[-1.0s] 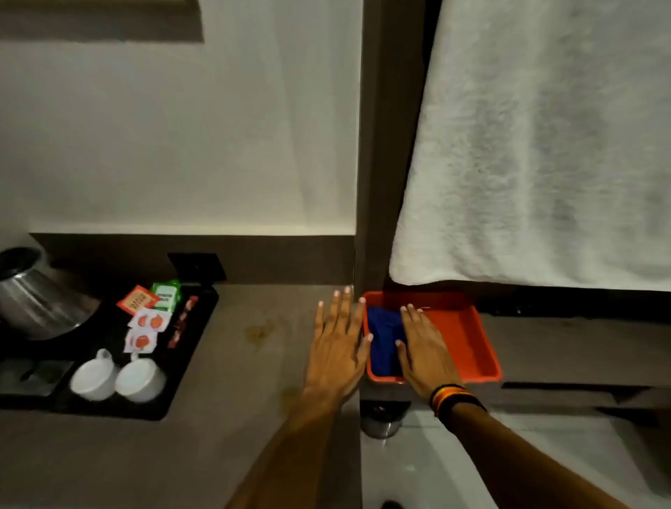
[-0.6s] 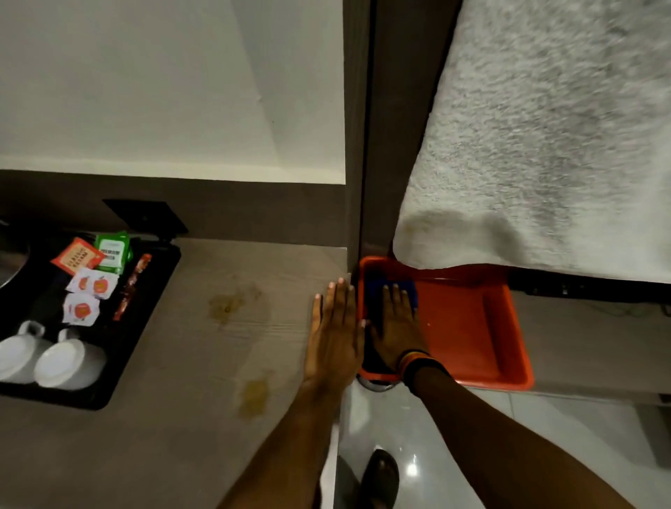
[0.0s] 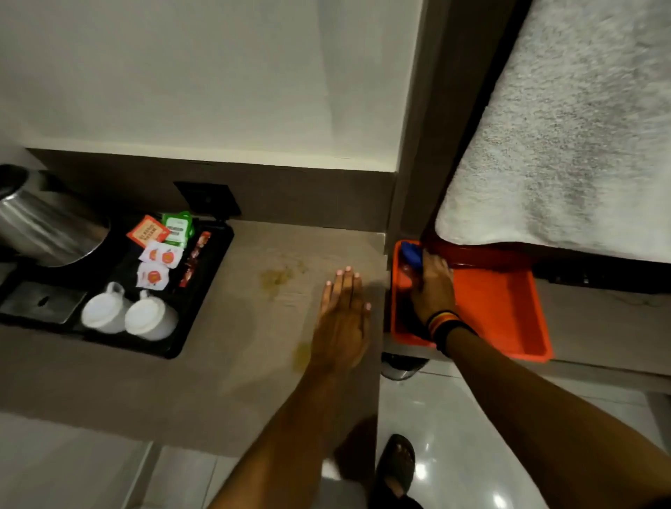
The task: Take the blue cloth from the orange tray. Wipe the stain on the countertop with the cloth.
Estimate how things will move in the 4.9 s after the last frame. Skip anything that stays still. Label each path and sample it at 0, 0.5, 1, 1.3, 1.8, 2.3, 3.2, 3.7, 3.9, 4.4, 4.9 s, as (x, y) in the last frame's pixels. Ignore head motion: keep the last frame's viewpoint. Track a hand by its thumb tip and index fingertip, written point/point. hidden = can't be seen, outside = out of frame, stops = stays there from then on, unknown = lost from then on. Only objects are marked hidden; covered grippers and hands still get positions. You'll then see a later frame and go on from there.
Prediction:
blue cloth: (412, 275) (338, 383) (310, 352) (347, 347) (339, 347) (334, 340) (277, 291) (297, 291) (292, 350) (286, 370) (276, 271)
left hand: (365, 304)/(356, 274) (239, 393)/(230, 360) (224, 365)/(213, 333) (217, 356)/(206, 326) (219, 351)/(206, 321) (219, 341)/(207, 313) (218, 342)/(207, 314) (216, 341)/(206, 313) (215, 344)/(204, 315) (215, 345)/(206, 316) (218, 344)/(211, 314)
right hand: (420, 281)/(425, 257) (325, 378)/(348, 348) (288, 348)/(291, 320) (327, 335)/(332, 309) (318, 338)/(320, 310) (312, 330)/(316, 307) (257, 291)/(257, 270) (275, 287)/(278, 265) (271, 361)/(266, 334) (260, 382)/(259, 352) (256, 273)/(258, 253)

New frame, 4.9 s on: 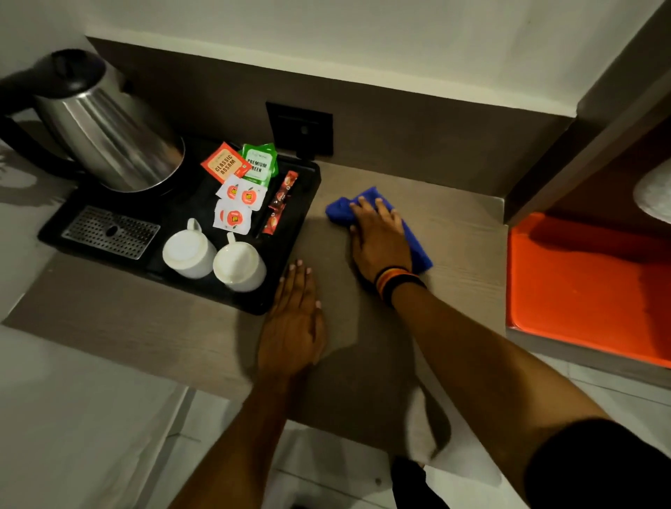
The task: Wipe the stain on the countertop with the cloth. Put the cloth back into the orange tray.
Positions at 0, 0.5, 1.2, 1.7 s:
blue cloth: (377, 228) (411, 370) (447, 310) (567, 290)
left hand: (315, 304)/(305, 269) (315, 312)/(304, 276) (318, 328)/(308, 290) (498, 325)/(502, 282)
right hand: (355, 227)/(356, 205) (382, 371)/(380, 337) (432, 311)/(427, 279) (587, 303)/(594, 262)

